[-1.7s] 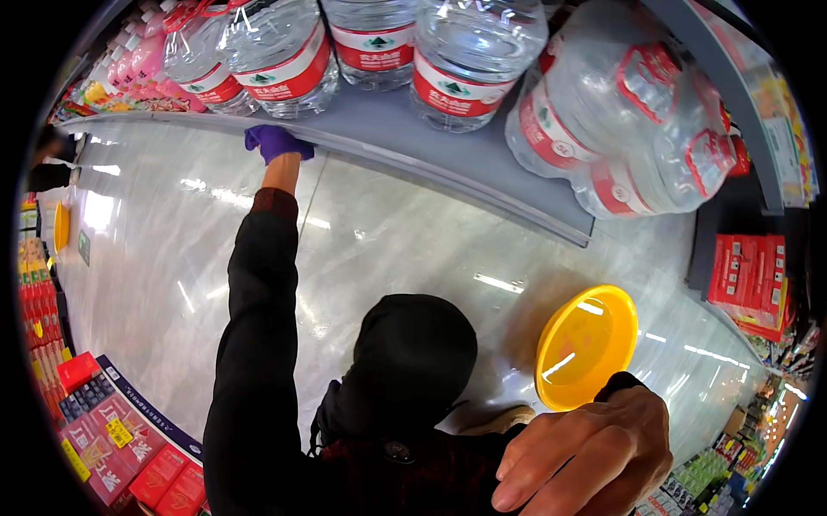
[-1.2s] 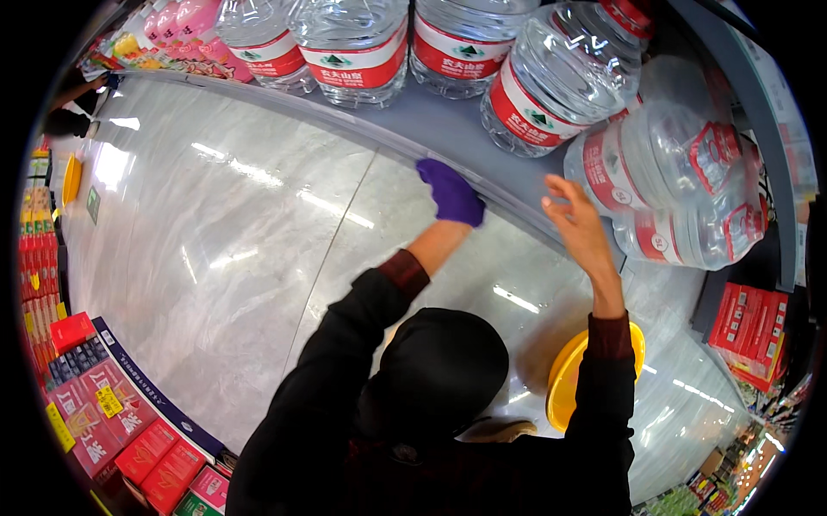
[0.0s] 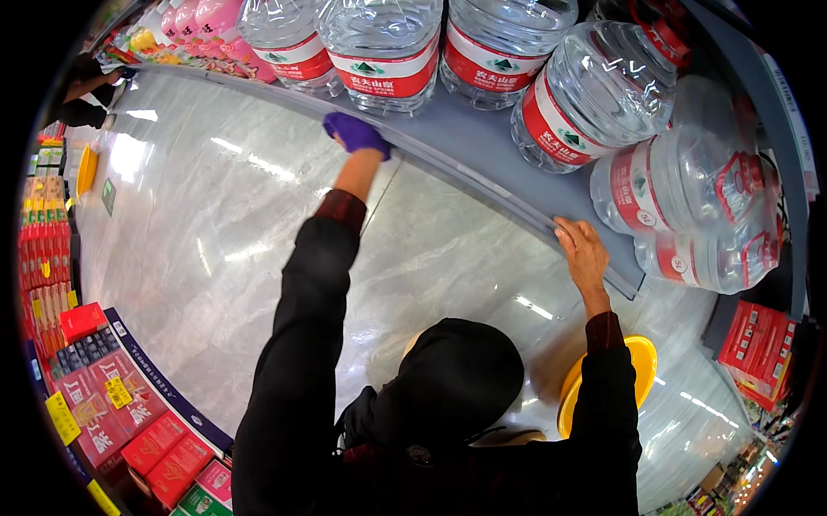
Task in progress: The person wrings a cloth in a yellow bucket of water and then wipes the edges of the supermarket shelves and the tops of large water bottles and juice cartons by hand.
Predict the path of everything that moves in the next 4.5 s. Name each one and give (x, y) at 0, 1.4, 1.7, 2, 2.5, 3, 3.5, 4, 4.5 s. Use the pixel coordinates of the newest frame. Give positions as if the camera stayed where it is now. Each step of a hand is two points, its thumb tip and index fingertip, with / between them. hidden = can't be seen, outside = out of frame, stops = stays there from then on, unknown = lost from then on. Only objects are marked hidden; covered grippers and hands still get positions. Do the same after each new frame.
purple cloth: (357, 134) (355, 137) (321, 123) (489, 219) (368, 147) (485, 240) (543, 272) (575, 265) (555, 254)
left hand: (379, 120)/(361, 114) (334, 105)/(347, 102) (353, 135)/(330, 116) (459, 196)/(481, 176) (368, 114)/(378, 120) (500, 205)/(514, 223) (535, 299)/(566, 270) (550, 362)/(573, 330) (569, 331)/(569, 296)
right hand: (557, 234)/(559, 222) (557, 233)/(558, 220) (557, 234)/(558, 222) (554, 233)/(556, 221) (551, 231)/(556, 220) (558, 235)/(569, 218) (565, 275)/(544, 251) (590, 261)/(594, 255) (564, 240)/(569, 240)

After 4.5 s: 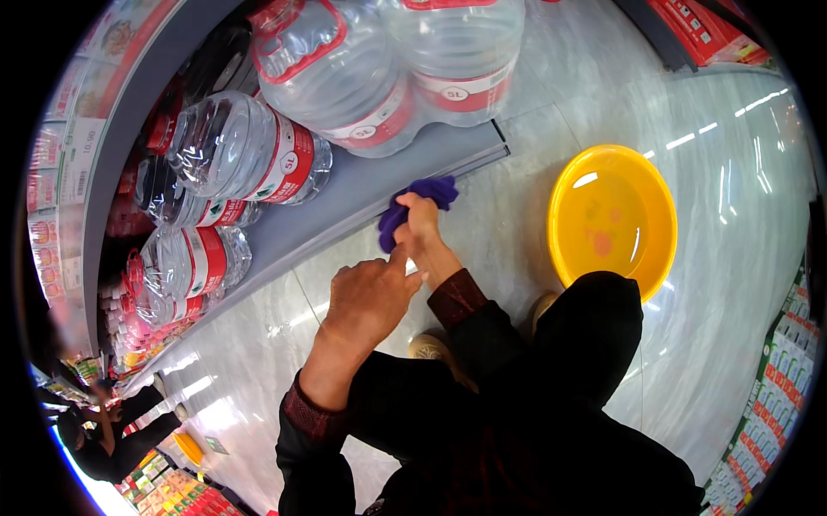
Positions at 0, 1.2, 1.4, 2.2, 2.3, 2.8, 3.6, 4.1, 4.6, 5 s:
purple cloth: (413, 206) (301, 238) (275, 287) (294, 260) (287, 268) (236, 294) (235, 294) (222, 302) (266, 296) (113, 314)
left hand: (422, 280)/(401, 252) (260, 233)/(296, 224) (254, 284)/(273, 271) (272, 270)/(279, 265) (265, 281)/(276, 273) (225, 307)/(234, 302) (223, 301)/(229, 303) (212, 310)/(220, 308) (246, 296)/(255, 282) (99, 338)/(101, 322)
right hand: (406, 191)/(411, 184) (296, 294)/(292, 246) (305, 324)/(285, 291) (327, 233)/(318, 223) (328, 233)/(319, 224) (328, 232)/(318, 225) (331, 231)/(323, 222) (329, 233)/(316, 226) (333, 231)/(322, 222) (312, 243)/(302, 229)

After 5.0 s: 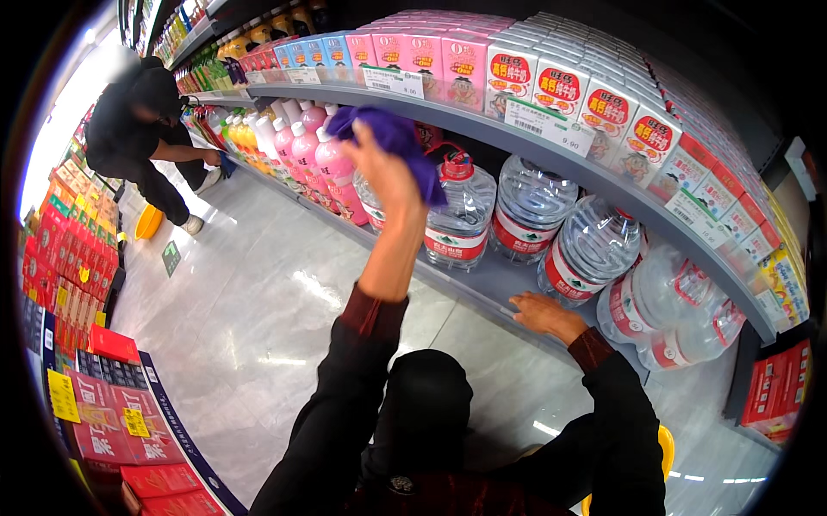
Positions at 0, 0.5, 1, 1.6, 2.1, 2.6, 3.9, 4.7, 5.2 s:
purple cloth: (394, 144) (457, 125) (311, 93) (320, 97) (276, 98) (252, 97) (509, 237) (433, 97) (657, 210)
left hand: (361, 125)/(359, 118) (434, 109)/(406, 108) (302, 80)/(300, 77) (311, 83)/(296, 89) (270, 81)/(271, 80) (245, 83)/(245, 87) (447, 186)/(513, 175) (450, 230)/(473, 224) (456, 231)/(480, 228)
right hand: (517, 321)/(515, 304) (499, 346)/(494, 329) (515, 401)/(509, 382) (533, 257)/(519, 235) (540, 144)/(521, 125) (533, 156)/(529, 135) (487, 288)/(510, 188) (408, 131)/(388, 111) (626, 226)/(610, 207)

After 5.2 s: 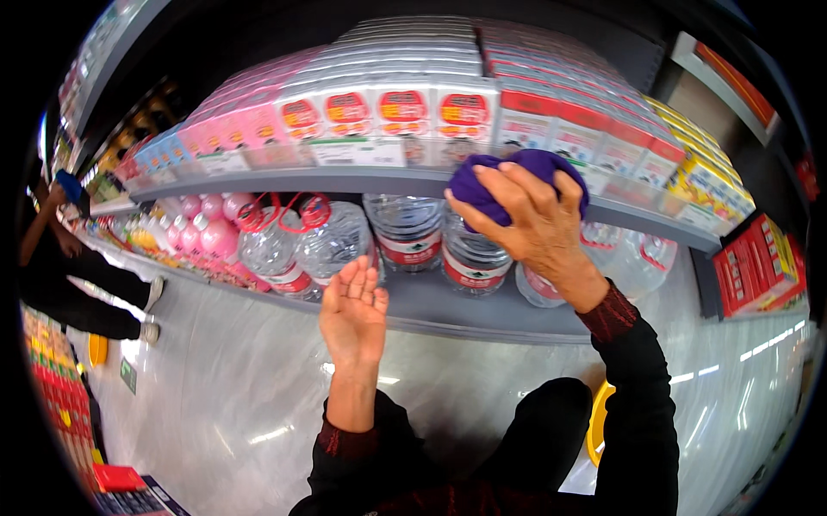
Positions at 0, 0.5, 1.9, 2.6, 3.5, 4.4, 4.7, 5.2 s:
purple cloth: (514, 181) (665, 227) (648, 208) (649, 79) (514, 61) (546, 32) (539, 47) (539, 78)
left hand: (329, 277)/(350, 265) (326, 165)/(360, 153) (336, 165)/(353, 158) (353, 162)/(374, 157) (351, 168)/(371, 165) (372, 180)/(386, 177) (369, 183)/(379, 180) (369, 182)/(379, 179)
right hand: (487, 210)/(456, 202) (638, 232)/(636, 220) (609, 222)/(627, 191) (639, 54)/(635, 22) (534, 77)/(504, 46) (564, 42)/(547, 26) (597, 93)/(550, 61) (572, 126)/(530, 73)

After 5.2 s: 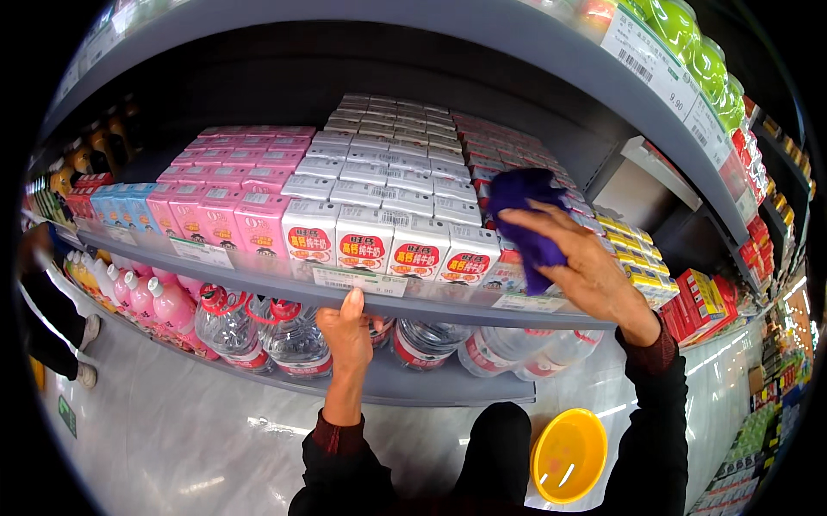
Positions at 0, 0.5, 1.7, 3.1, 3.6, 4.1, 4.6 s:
purple cloth: (527, 219) (545, 175) (405, 197) (169, 180) (333, 199) (212, 208) (402, 254)
left hand: (355, 290)/(360, 283) (365, 291)/(370, 288) (372, 292)/(376, 289) (384, 288)/(385, 292) (380, 291)/(381, 298) (375, 288)/(380, 309) (363, 288)/(370, 296)
right hand: (546, 263)/(522, 216) (557, 157)/(543, 149) (420, 227)/(392, 199) (161, 195)/(159, 178) (400, 241)/(313, 218) (255, 259)/(230, 251) (461, 302)/(436, 297)

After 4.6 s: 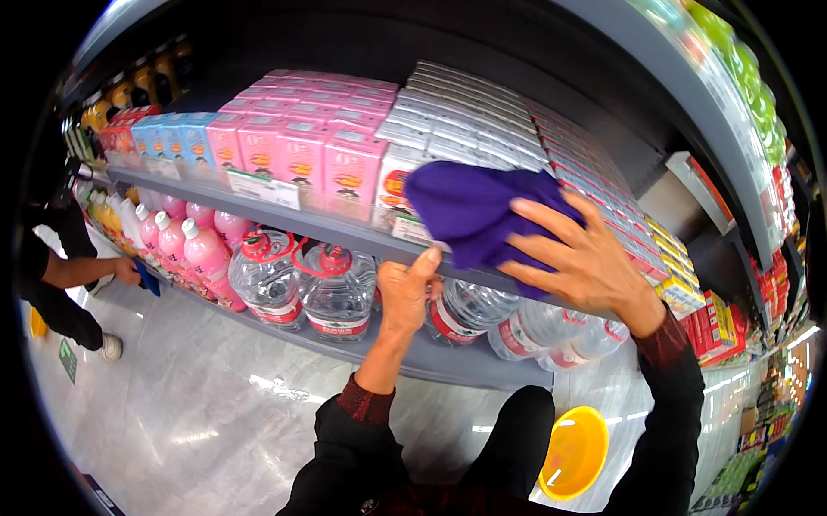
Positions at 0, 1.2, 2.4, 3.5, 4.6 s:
purple cloth: (485, 217) (653, 318) (642, 351) (568, 320) (502, 351)
left hand: (432, 247)/(435, 257) (377, 225)/(389, 226) (377, 222)/(388, 223) (401, 233)/(407, 224) (443, 290)/(441, 268)
right hand: (533, 272)/(512, 262) (643, 337)/(646, 327) (652, 361)/(651, 344) (548, 336)/(570, 310) (518, 340)/(507, 312)

